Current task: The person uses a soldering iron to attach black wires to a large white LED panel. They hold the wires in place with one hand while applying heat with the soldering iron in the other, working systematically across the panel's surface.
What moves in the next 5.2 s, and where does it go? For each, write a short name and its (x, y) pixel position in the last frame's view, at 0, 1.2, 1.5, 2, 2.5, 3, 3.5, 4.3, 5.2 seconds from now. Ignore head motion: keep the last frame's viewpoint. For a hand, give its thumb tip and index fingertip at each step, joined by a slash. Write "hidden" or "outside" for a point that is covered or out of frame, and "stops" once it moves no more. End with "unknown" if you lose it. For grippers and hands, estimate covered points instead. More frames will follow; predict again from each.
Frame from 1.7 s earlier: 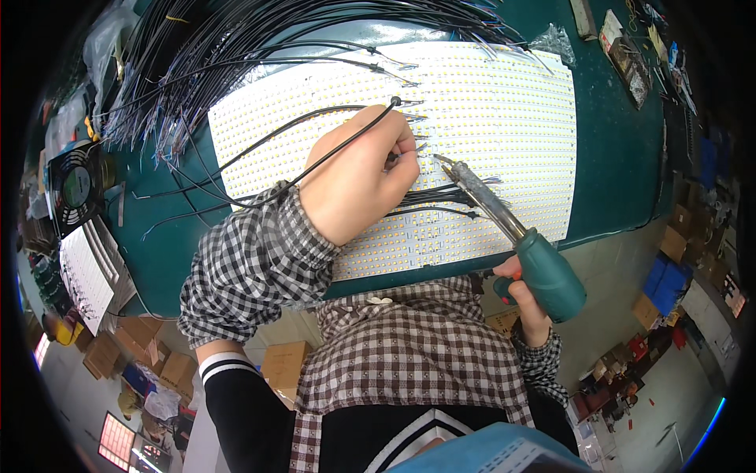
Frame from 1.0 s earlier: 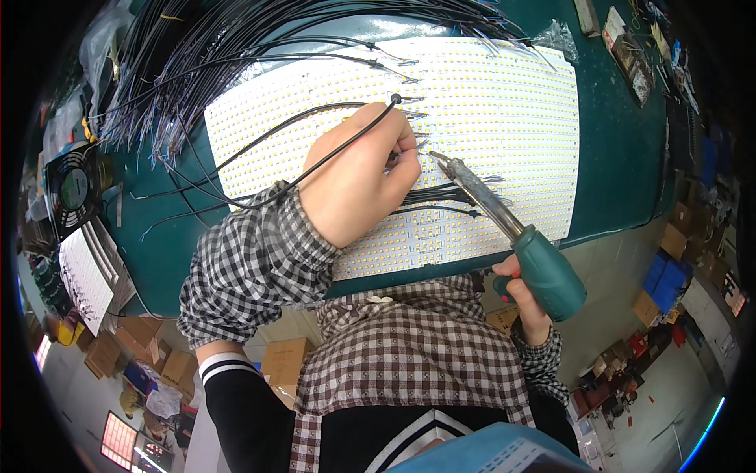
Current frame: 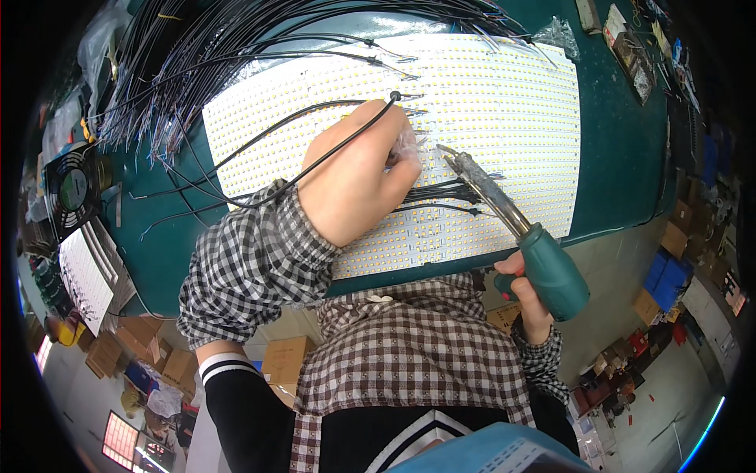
green-handled soldering iron: (529, 234) (538, 234) (536, 235) (533, 236) (527, 234) (524, 232) (536, 234) (549, 238) (545, 242)
small bunch of black wires: (413, 193) (413, 193) (413, 193) (413, 193) (413, 193) (413, 193) (413, 193) (413, 193) (411, 229)
left hand: (407, 153)/(399, 146) (410, 152)/(407, 146) (407, 154)/(405, 147) (408, 154)/(406, 148) (408, 152)/(405, 145) (408, 152)/(405, 145) (408, 153)/(404, 144) (400, 178)/(402, 170) (407, 170)/(402, 164)
right hand: (496, 283)/(517, 239) (527, 281)/(519, 239) (523, 282)/(514, 246) (499, 285)/(519, 241) (492, 283)/(516, 239) (493, 283)/(514, 241) (520, 278)/(512, 257) (528, 282)/(519, 246) (527, 288)/(525, 238)

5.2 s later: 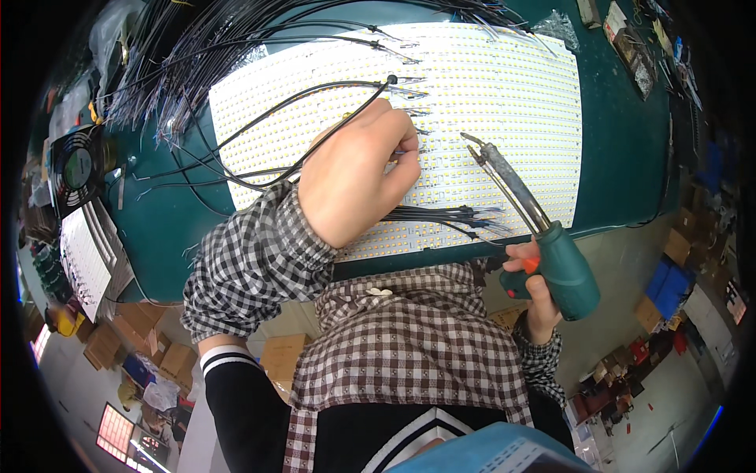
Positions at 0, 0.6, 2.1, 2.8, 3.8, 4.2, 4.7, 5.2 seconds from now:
green-handled soldering iron: (548, 233) (544, 235) (529, 235) (536, 237) (525, 236) (526, 237) (540, 236) (565, 234)
small bunch of black wires: (411, 214) (411, 214) (411, 214) (411, 214) (411, 214) (411, 214) (411, 214) (426, 208)
right hand: (529, 279)/(528, 229) (527, 279)/(523, 236) (494, 283)/(514, 241) (503, 283)/(519, 239) (495, 284)/(517, 238) (493, 284)/(517, 238) (512, 282)/(524, 240) (543, 284)/(538, 233)

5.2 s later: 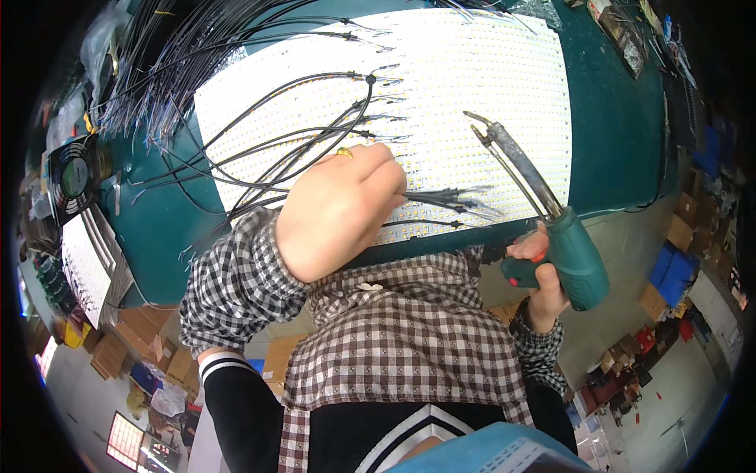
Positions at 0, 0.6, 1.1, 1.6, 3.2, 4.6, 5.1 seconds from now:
green-handled soldering iron: (560, 218) (564, 218) (561, 222) (545, 226) (514, 237) (526, 237) (526, 237)
black wire: (278, 199) (269, 191) (278, 177) (279, 176) hidden hidden (281, 175)
left hand: (391, 201)/(390, 192) (372, 170)/(378, 154) (391, 159)/(389, 154) (387, 160)/(381, 155) unknown
right hand: (538, 271)/(532, 219) (543, 271)/(535, 219) (543, 273)/(533, 222) (525, 279)/(519, 227) (483, 283)/(503, 241) (497, 282)/(503, 255) (499, 282)/(504, 255)

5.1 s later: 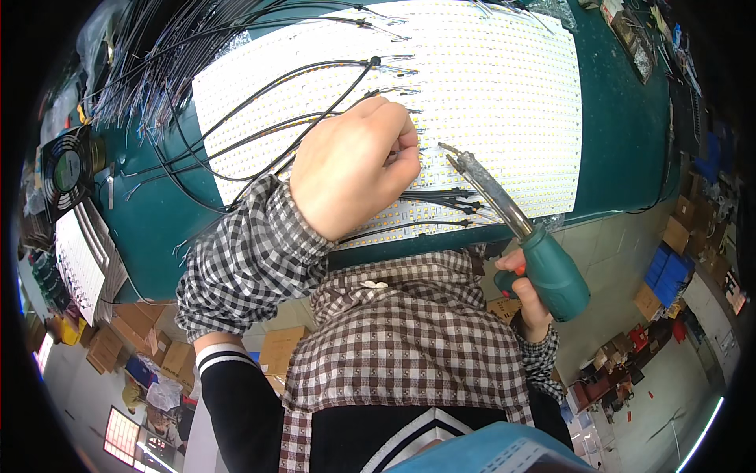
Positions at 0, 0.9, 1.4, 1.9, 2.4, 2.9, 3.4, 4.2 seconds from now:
green-handled soldering iron: (533, 236) (525, 236) (523, 235) (526, 235) (550, 228) (565, 235) (571, 232) (560, 233)
black wire: (283, 167) (286, 165) (286, 165) (284, 166) (283, 167) (276, 200) stops
black wire: hidden hidden hidden hidden hidden (309, 198) (269, 212) (273, 210)
right hand: (505, 281)/(510, 254) (495, 284)/(511, 242) (491, 282)/(512, 237) (495, 283)/(513, 242) (528, 278)/(524, 233) (543, 282)/(532, 240) (546, 280)/(539, 228) (533, 283)/(531, 230)

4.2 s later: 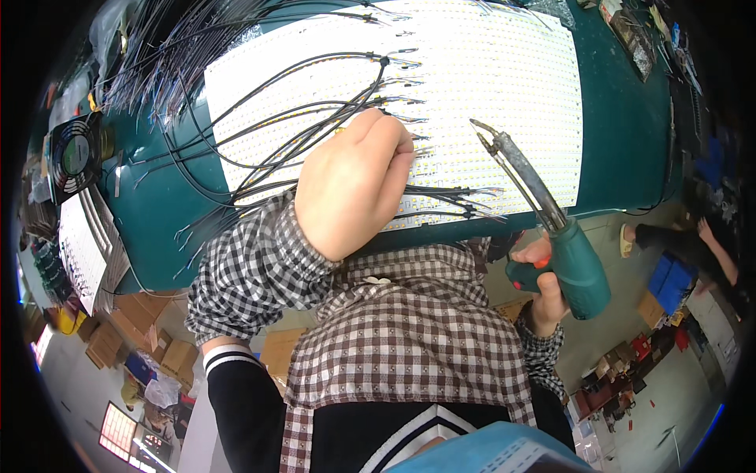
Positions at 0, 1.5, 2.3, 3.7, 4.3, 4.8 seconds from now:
green-handled soldering iron: (563, 228) (529, 243) (522, 242) (545, 239) (530, 244) (523, 243)
right hand: (537, 278)/(534, 227) (498, 288)/(511, 254) (489, 286)/(512, 244) (515, 284)/(529, 236) (498, 288)/(512, 253) (488, 286)/(511, 245)

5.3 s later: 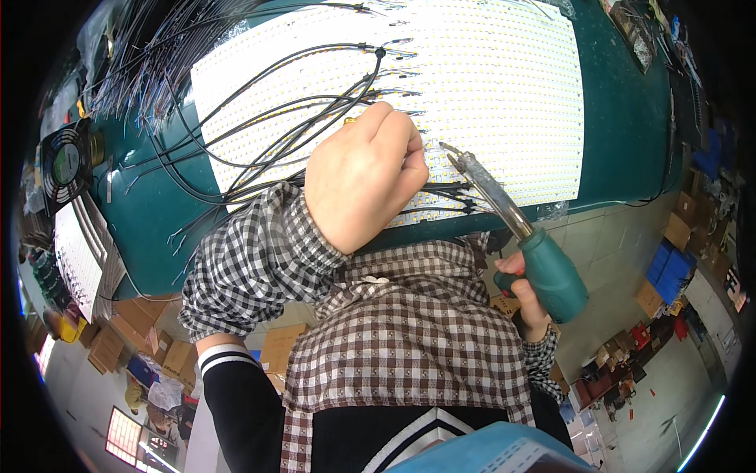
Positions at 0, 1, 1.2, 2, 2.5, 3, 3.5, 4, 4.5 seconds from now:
green-handled soldering iron: (532, 238) (571, 233) (575, 235) (571, 236) (559, 239) (550, 243) (550, 244) (540, 249) (524, 249)
black wire: hidden (304, 195) (270, 203) (282, 214) (294, 195) (296, 192) stops
left hand: (407, 152)/(405, 146) (417, 201)/(423, 193) (373, 188)/(379, 179) (396, 177)/(398, 170) (404, 171)/(402, 168) stops
right hand: (496, 284)/(514, 245) (548, 278)/(545, 228) (552, 279)/(548, 229) (546, 283)/(543, 229) (536, 287)/(529, 239) (531, 288)/(527, 237) (529, 290)/(527, 237) (512, 290)/(516, 260) (494, 291)/(504, 265)

